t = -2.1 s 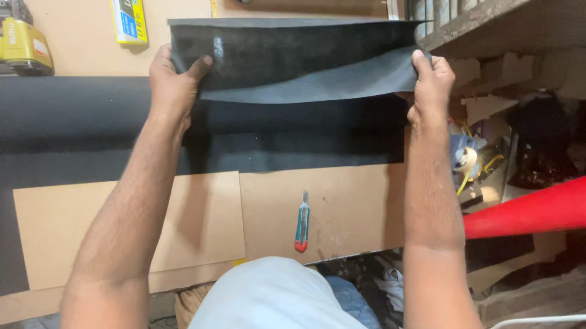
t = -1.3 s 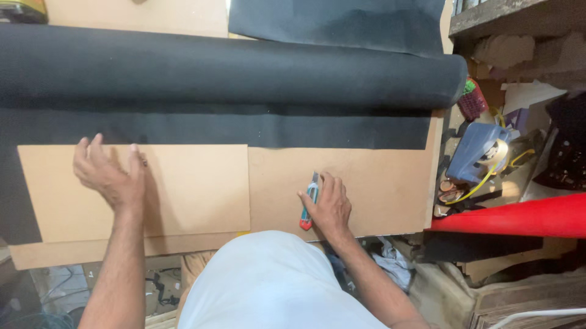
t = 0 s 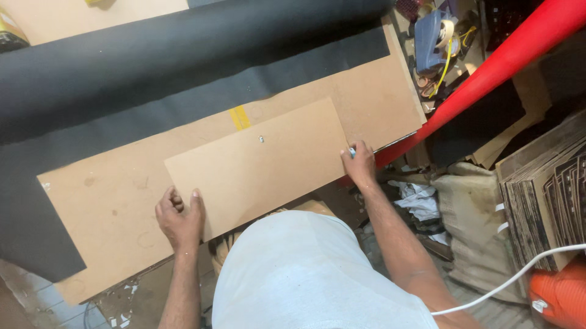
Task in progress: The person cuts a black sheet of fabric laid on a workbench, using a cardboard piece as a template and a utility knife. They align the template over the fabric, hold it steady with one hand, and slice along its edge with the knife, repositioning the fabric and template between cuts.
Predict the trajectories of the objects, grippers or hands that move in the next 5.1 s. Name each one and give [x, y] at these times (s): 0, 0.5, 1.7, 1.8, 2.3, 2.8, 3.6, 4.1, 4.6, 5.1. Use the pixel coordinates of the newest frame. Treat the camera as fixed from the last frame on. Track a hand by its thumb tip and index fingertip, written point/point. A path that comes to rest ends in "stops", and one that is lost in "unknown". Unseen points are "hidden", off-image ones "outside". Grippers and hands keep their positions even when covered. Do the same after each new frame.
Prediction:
cardboard template: [261, 167] [266, 176] [266, 176] [266, 176] [266, 176] [267, 190] [259, 123] [256, 121] [268, 117] [290, 107]
teal and red utility knife: [353, 153] [374, 71] [398, 27] [407, 55] [400, 113] [368, 175] [408, 121] [419, 79] [431, 75] [428, 92]
roll of black fabric: [192, 69] [192, 69] [210, 67] [203, 89] [201, 99] [226, 68] stops
left hand: [190, 195]/[167, 190] [45, 135]/[67, 148] [52, 205]/[27, 227] [57, 213]/[28, 233] [100, 237]/[78, 250] [208, 230]/[188, 229] [221, 199]/[204, 188] [244, 170]/[216, 161] [260, 168]/[227, 156] [274, 164]/[247, 149]
right hand: [342, 149]/[352, 145] [358, 59]/[364, 70] [394, 22]/[397, 24] [392, 55]/[398, 56] [385, 110]/[394, 109] [352, 175]/[358, 174] [379, 130]/[377, 121] [391, 79]/[394, 78] [402, 92]/[409, 74] [402, 104]/[403, 97]

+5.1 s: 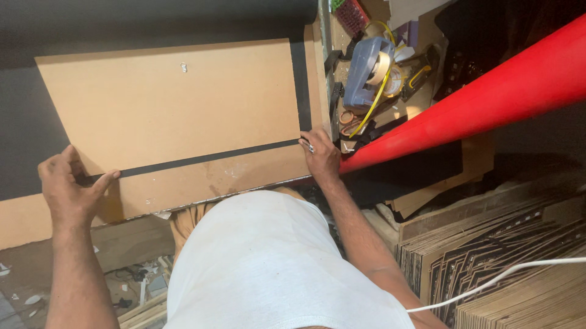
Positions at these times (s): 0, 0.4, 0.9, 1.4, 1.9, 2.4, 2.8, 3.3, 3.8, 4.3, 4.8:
cardboard template: [179, 103] [191, 104] [195, 106] [203, 104] [208, 101] [216, 102] [215, 103] [208, 104] [207, 105] [206, 105] [194, 114]
teal and red utility knife: [310, 147] [319, 150] [322, 151] [321, 152] [318, 153] [317, 154] [317, 153] [321, 154] [321, 153] [328, 149] [252, 93]
left hand: [119, 176]/[76, 152] [123, 178]/[90, 150] [129, 180]/[99, 156] [128, 179]/[101, 158] [129, 175]/[100, 155] [122, 179]/[101, 164] [118, 177]/[101, 167] [121, 181]/[106, 170] [122, 182]/[108, 173] [122, 179]/[107, 170] [180, 123]/[121, 91]
right hand: [300, 142]/[303, 133] [310, 143]/[312, 137] [312, 143]/[315, 136] [311, 143]/[314, 137] [311, 144]/[313, 140] [308, 144]/[311, 141] [309, 145]/[312, 142] [313, 146]/[316, 143] [313, 146]/[317, 143] [315, 146]/[322, 143] [252, 104]/[248, 85]

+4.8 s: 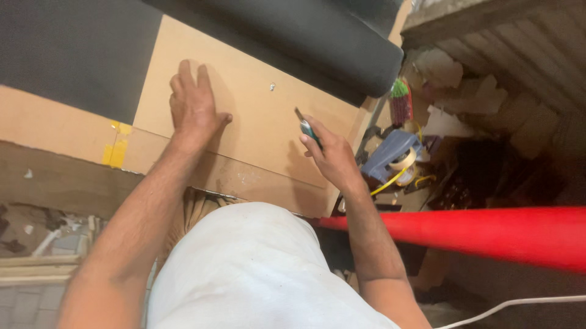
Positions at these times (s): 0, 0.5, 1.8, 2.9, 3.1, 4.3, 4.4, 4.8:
teal and red utility knife: [309, 131] [287, 2] [175, 16] [322, 89] [343, 100] [289, 178] [255, 179] [149, 73]
left hand: [228, 117]/[199, 67] [194, 104]/[182, 53] [206, 113]/[187, 81] [224, 122]/[189, 60] [226, 123]/[190, 58] [218, 120]/[228, 78] [208, 103]/[227, 76] [203, 97]/[221, 83]
right hand: [305, 140]/[308, 123] [263, 12]/[275, 2] [182, 23]/[164, 4] [338, 97]/[326, 83] [360, 108]/[348, 96] [282, 180]/[288, 168] [248, 180]/[254, 167] [134, 91]/[154, 87]

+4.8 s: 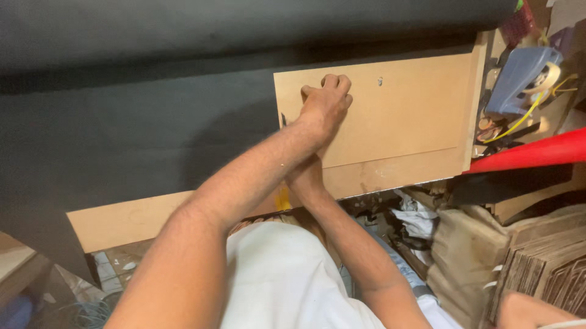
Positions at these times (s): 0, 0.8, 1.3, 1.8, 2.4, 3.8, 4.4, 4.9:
teal and red utility knife: [285, 123] [273, 102] [281, 157] [288, 205] [283, 180] stops
left hand: [325, 118]/[336, 98] [306, 123]/[337, 94] [311, 128]/[337, 98] [320, 112]/[338, 98] [282, 162]/[274, 137] [360, 136]/[343, 101] outside outside
right hand: [283, 144]/[291, 132] [273, 102]/[281, 82] [281, 144]/[284, 140] [288, 209]/[295, 190] [329, 175]/[345, 159] outside outside outside

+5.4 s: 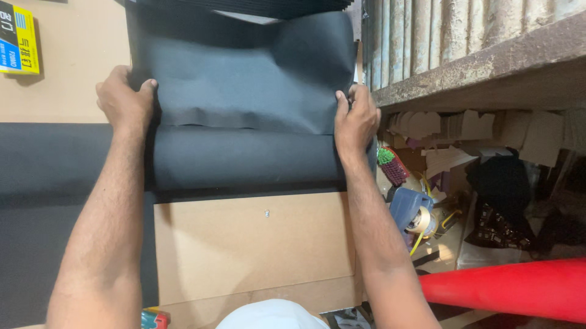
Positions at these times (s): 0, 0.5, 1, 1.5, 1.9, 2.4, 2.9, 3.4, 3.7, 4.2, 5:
cardboard template: [256, 245] [256, 245] [256, 245] [256, 245] [257, 237] [296, 236] outside [14, 245] [28, 240] [5, 254] [22, 247]
teal and red utility knife: [153, 320] [153, 320] [153, 320] [153, 320] [153, 320] [153, 320] [153, 320] [167, 328] outside [140, 309] [139, 305]
black fabric rectangle: [245, 73] [247, 75] [252, 74] [261, 93] [261, 93] [261, 93] hidden hidden hidden hidden hidden
left hand: [154, 83]/[133, 73] [159, 84]/[131, 61] [163, 83]/[129, 51] [134, 182]/[106, 168] [164, 277]/[147, 264] [53, 292]/[38, 282] outside outside outside outside outside
right hand: [339, 96]/[350, 95] [335, 103]/[352, 95] [339, 92]/[363, 69] [333, 207]/[351, 192] [342, 244]/[358, 241] [424, 313]/[413, 308] [125, 281]/[139, 276] outside/[179, 319] [159, 321]/[168, 314] [144, 306]/[151, 297] [144, 299]/[149, 291]

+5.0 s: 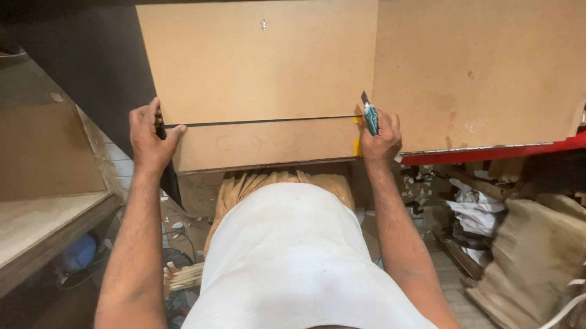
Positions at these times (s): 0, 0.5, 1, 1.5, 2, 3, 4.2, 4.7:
cardboard template: [264, 59] [266, 61] [260, 64] [258, 64] [260, 64] [268, 60] [253, 74] [253, 74]
teal and red utility knife: [370, 117] [372, 116] [375, 117] [376, 117] [376, 117] [371, 116] outside outside
left hand: [183, 129]/[158, 97] [185, 127]/[161, 98] [187, 129]/[166, 103] [187, 129]/[164, 103] [187, 130]/[163, 102] [176, 127]/[153, 98] [208, 74]/[172, 37] [207, 84]/[189, 61]
right hand: [367, 117]/[373, 108] [368, 118]/[373, 109] [373, 119]/[379, 110] [376, 120]/[379, 109] [374, 119]/[379, 109] [366, 117]/[370, 113] outside outside

